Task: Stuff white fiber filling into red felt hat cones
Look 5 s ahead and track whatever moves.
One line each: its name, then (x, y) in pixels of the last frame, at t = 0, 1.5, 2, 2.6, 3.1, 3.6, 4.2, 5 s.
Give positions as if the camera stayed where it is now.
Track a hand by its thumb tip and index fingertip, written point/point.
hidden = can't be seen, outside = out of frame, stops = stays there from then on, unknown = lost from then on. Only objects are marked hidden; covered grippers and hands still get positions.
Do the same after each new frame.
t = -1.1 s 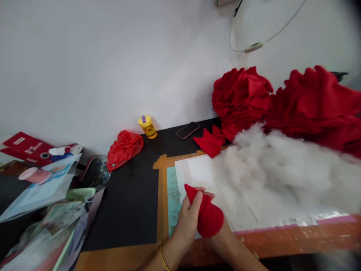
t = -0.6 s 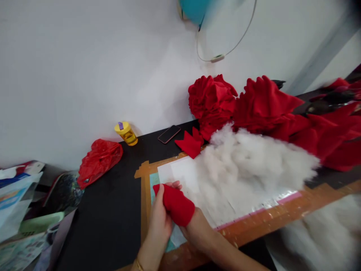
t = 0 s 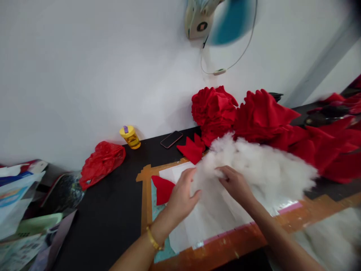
wad of white fiber filling: (206, 179) (193, 193) (194, 193) (197, 193) (196, 197) (196, 193) (195, 199) (196, 204)
left hand: (199, 189)/(194, 170) (181, 199)/(184, 188) (189, 206)/(187, 188) (187, 205)/(188, 190) (180, 202)/(186, 199) (185, 195)/(182, 202) (184, 200)/(190, 199) (192, 213)/(193, 195)
right hand: (221, 178)/(213, 172) (199, 202)/(194, 181) (204, 194)/(203, 181) (208, 199)/(205, 184) (215, 200)/(206, 193) (209, 197)/(209, 186) (208, 199)/(202, 194) (207, 208)/(200, 195)

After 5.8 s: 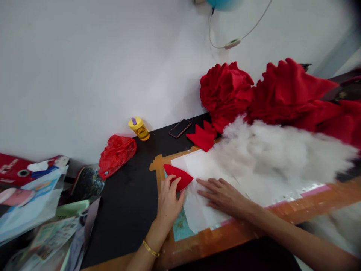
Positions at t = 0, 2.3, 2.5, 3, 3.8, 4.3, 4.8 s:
red felt hat cone: (179, 177) (192, 194) (194, 194) (185, 187) (196, 192) (186, 196) (195, 197)
wad of white fiber filling: (203, 194) hidden (204, 225) hidden hidden hidden hidden
left hand: (182, 189)/(182, 178) (194, 188)/(181, 179) (192, 188)/(184, 183) (180, 180)/(176, 175) (204, 195)/(199, 187) (174, 183)/(173, 179) (185, 182)/(186, 180)
right hand: (209, 201)/(197, 193) (191, 193)/(184, 188) (191, 188)/(187, 187) (196, 198)/(193, 192) (203, 211)/(190, 200) (190, 207)/(179, 202) (196, 205)/(188, 200)

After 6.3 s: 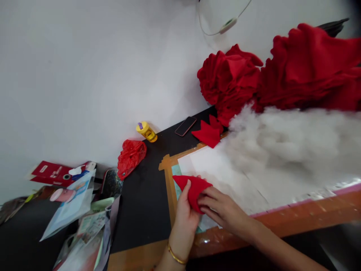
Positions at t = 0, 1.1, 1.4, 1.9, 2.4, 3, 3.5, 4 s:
red felt hat cone: (194, 189) (203, 180) (203, 179) (190, 176) (197, 178) (200, 179) (201, 177) (196, 177)
left hand: (192, 180)/(196, 178) (193, 171)/(197, 166) (208, 180)/(205, 172) (181, 166)/(190, 167) (197, 177)/(195, 173) (197, 177)/(198, 173) (203, 182)/(194, 168) (201, 176)/(189, 166)
right hand: (204, 207)/(198, 208) (205, 184)/(202, 175) (205, 185)/(203, 178) (215, 184)/(212, 178) (210, 184)/(209, 188) (206, 189)/(199, 185) (212, 180)/(207, 172) (210, 185)/(200, 175)

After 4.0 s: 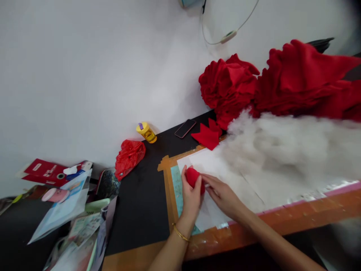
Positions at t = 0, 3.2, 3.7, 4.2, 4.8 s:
red felt hat cone: (205, 139) (205, 139) (205, 139) (205, 139) (200, 154)

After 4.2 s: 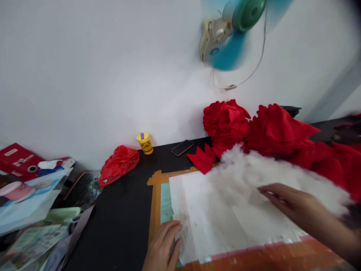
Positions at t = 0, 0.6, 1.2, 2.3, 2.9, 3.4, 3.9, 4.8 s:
red felt hat cone: (200, 162) (196, 175) (187, 198) (183, 188) (188, 197) (192, 189) (203, 195) (198, 206)
left hand: (181, 240)/(184, 228) (181, 188)/(182, 186) (181, 191)/(176, 179) (198, 199)/(197, 205) (184, 212)/(189, 202) (197, 199)/(202, 194) (212, 213)/(221, 207) (201, 191)/(185, 181)
right hand: (262, 189)/(258, 186) (199, 179)/(199, 182) (236, 195)/(230, 193) (212, 211)/(204, 195) (226, 216)/(224, 216) (203, 197)/(201, 200) (204, 201)/(200, 205) unknown

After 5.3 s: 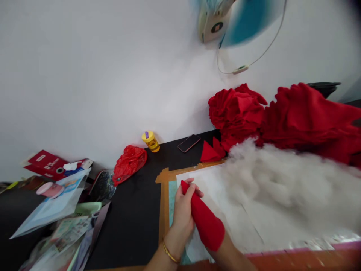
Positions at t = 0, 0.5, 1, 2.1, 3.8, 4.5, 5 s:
red felt hat cone: (205, 218) (207, 223) (214, 231) (185, 197) stops
tuft of white fiber filling: hidden hidden hidden hidden hidden (209, 186) (217, 195)
left hand: (194, 183)/(192, 181) (204, 194)/(197, 190) (210, 203)/(206, 197) (183, 177)/(174, 167) unknown

